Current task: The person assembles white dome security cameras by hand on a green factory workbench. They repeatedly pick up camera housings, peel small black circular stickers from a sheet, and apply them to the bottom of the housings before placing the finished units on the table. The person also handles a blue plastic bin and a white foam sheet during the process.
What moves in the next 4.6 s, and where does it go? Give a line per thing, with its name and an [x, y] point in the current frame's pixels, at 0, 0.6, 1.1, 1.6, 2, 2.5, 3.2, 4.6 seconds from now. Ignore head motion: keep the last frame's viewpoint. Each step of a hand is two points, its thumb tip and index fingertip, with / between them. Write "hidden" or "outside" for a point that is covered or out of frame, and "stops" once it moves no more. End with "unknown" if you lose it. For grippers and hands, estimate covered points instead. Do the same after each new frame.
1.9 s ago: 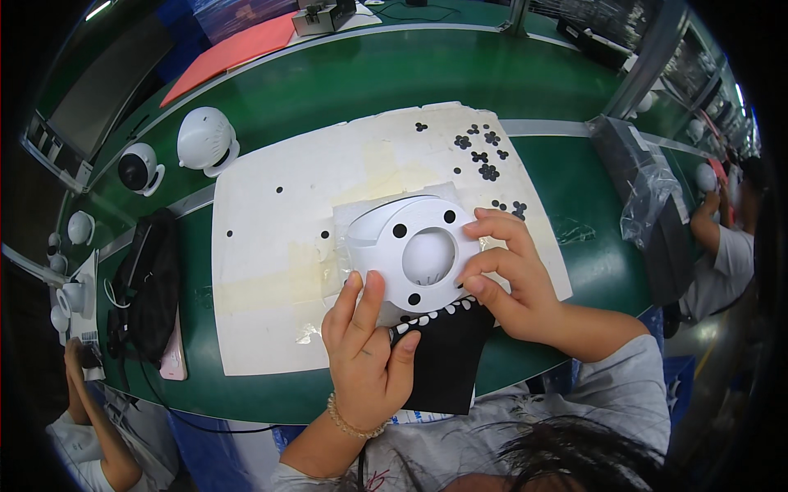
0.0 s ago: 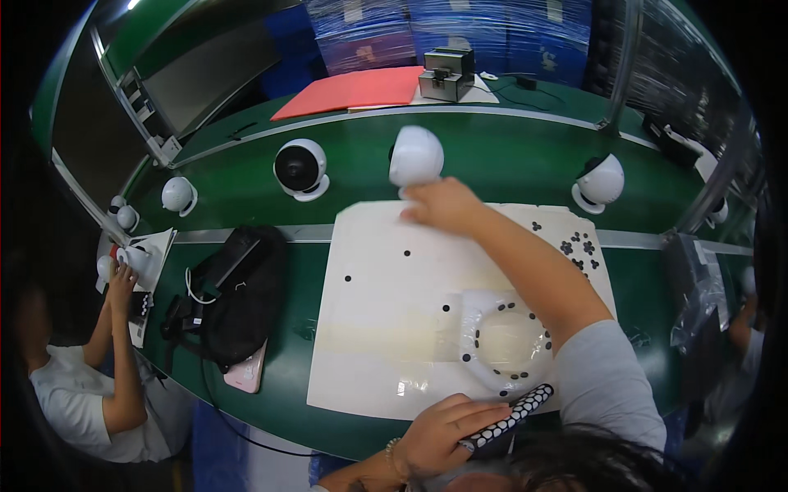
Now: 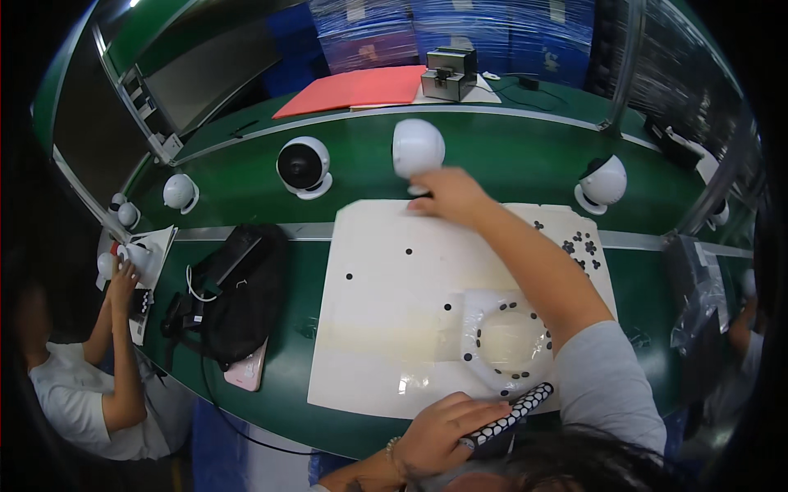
white dome camera: [419, 153] [538, 335] [542, 333] [542, 333] [542, 333] [541, 334] [538, 335] [527, 336]
left hand: [459, 439]/[509, 403] [484, 417]/[492, 397] [493, 411]/[479, 409] [498, 411]/[482, 410] [502, 413]/[490, 410] [500, 412]/[502, 400] stops
right hand: [421, 208]/[423, 187] [556, 299]/[551, 297] [554, 401]/[560, 375] [558, 391]/[559, 381] [550, 414]/[550, 410] [577, 314]/[588, 257] [577, 324]/[588, 298] [549, 338]/[549, 316]

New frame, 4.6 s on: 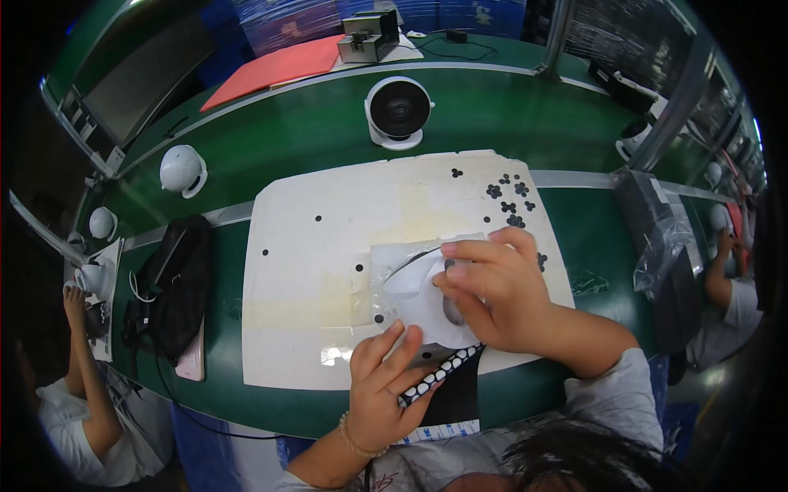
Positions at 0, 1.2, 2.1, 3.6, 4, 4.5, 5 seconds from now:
white dome camera: [433, 293] [445, 294] [457, 291] [350, 118] stops
white dome camera: [183, 170] [183, 170] [183, 170] [183, 170] [252, 128] [416, 301] [449, 288]
black dot sticker sheet: [446, 390] [450, 388] [450, 387] [365, 395] [371, 398] [409, 405] [433, 386]
left hand: [432, 381]/[428, 368] [439, 375]/[430, 359] [432, 374]/[424, 362] [352, 392]/[353, 361] [352, 409]/[356, 381] [386, 400]/[381, 378] [401, 373]/[391, 371]
right hand: [458, 295]/[445, 269] [473, 352]/[470, 332] [496, 316]/[496, 310] [355, 177]/[357, 167] [301, 155]/[309, 137] [466, 237]/[462, 240] [479, 362]/[480, 325]

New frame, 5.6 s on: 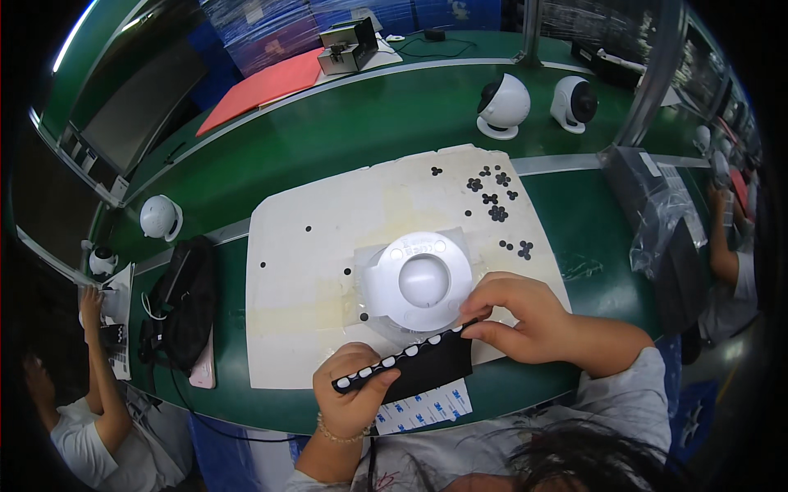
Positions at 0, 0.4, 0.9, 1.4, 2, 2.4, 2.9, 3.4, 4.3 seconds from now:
black dot sticker sheet: [419, 374] [421, 372] [422, 377] [424, 380] [436, 375] [437, 375] [436, 381] stops
left hand: [398, 370]/[379, 368] [402, 371]/[384, 369] [406, 370]/[385, 365] [414, 373]/[395, 366] [418, 373]/[414, 359] [416, 375]/[414, 359] [418, 374]/[415, 358] [420, 373]/[416, 358] [414, 368]/[410, 354]
right hand: [471, 338]/[465, 320] [466, 346]/[455, 315] [474, 334]/[458, 333] [456, 389]/[440, 372] [467, 254]/[456, 185] [468, 261]/[451, 220] [426, 273]/[413, 208] [431, 278]/[413, 239] [446, 292]/[439, 272]

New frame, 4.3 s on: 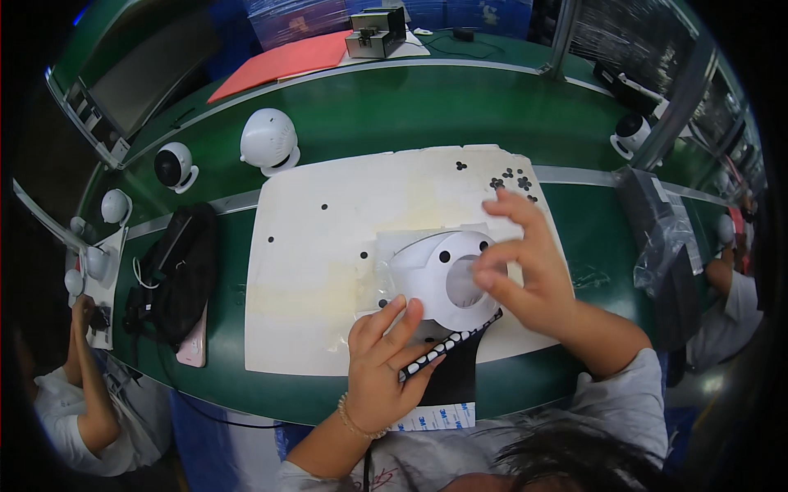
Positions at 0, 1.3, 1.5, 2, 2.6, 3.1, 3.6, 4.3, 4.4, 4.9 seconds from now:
white dome camera: [446, 278] [440, 276] [451, 274] [455, 273] [463, 271] [465, 270] [540, 111] [616, 132] stops
white dome camera: [268, 140] [268, 140] [268, 140] [268, 140] [268, 140] [268, 140] [268, 140] [458, 88] [458, 112] [429, 280]
left hand: [428, 359]/[426, 343] [437, 357]/[425, 346] [436, 356]/[426, 346] [435, 355]/[426, 332] [433, 355]/[417, 306] [435, 354]/[423, 330] [429, 362]/[423, 342] [428, 360]/[423, 334] [426, 359]/[421, 336] [419, 367]/[413, 351]
right hand: [478, 283]/[475, 262] [474, 343]/[471, 320] [478, 344]/[477, 321] [468, 346]/[468, 333] [498, 304]/[498, 297] [499, 296]/[496, 266] [530, 154]/[527, 139] [449, 134]/[455, 123] [464, 116]/[468, 108] [469, 246]/[460, 233]

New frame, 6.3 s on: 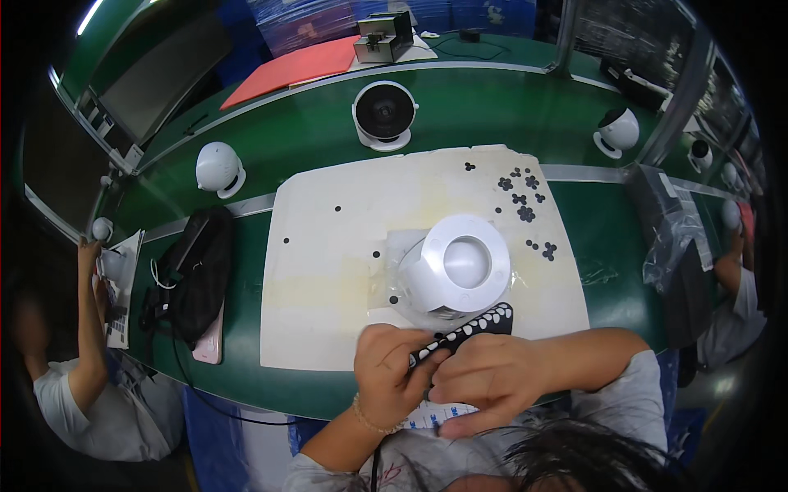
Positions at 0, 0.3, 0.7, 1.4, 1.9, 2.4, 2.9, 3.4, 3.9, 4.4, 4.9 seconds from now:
white dome camera: [453, 267] [449, 274] [430, 286] [413, 292] [414, 287] [406, 283] [402, 283] [389, 288] [381, 290] [371, 288] [443, 134]
black dot sticker sheet: [462, 351] [457, 362] [442, 371] [432, 378] [426, 381] [421, 385] [418, 394] [410, 384] [404, 385] [395, 388] [380, 392]
left hand: [441, 356]/[425, 349] [439, 362]/[420, 357] [424, 373]/[405, 366] [407, 378]/[402, 364] [404, 374]/[397, 364] [397, 369]/[386, 364] [396, 370]/[378, 370] [379, 373]/[363, 368] [370, 375]/[355, 367] [365, 379]/[344, 381] [356, 383]/[346, 364]
right hand: [457, 390]/[434, 393] [487, 237]/[484, 174] [467, 251]/[458, 190] [420, 280]/[404, 223] [442, 311]/[426, 290] [434, 331]/[437, 324] [418, 372]/[412, 355] [451, 306]/[451, 298] [452, 318]/[448, 300] [412, 284]/[415, 293] [462, 134]/[459, 138]

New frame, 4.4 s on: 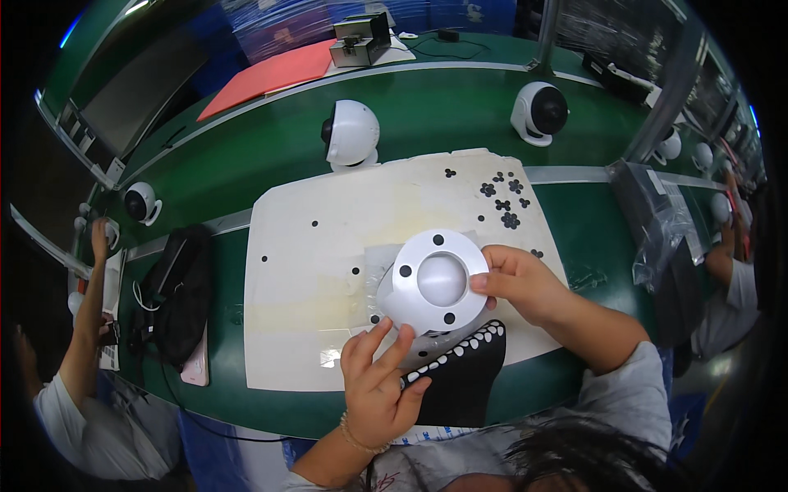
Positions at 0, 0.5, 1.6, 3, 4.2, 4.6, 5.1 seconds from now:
white dome camera: [433, 283] [469, 137] [605, 122] stops
white dome camera: [351, 135] [351, 135] [410, 229] [427, 292] [430, 290] stops
black dot sticker sheet: [458, 380] [444, 387] [428, 393] [423, 385] [439, 380] [441, 377] [444, 375]
left hand: [428, 375]/[404, 381] [419, 381]/[406, 364] [406, 404]/[415, 380] [399, 380]/[386, 375] [411, 377]/[412, 361] [407, 388]/[416, 368] [410, 385]/[419, 365]
right hand: [473, 277]/[469, 286] [492, 138]/[487, 141] [442, 176]/[437, 181] [480, 353]/[480, 341] [473, 270]/[473, 187] [473, 256]/[469, 172] [473, 257]/[470, 180]

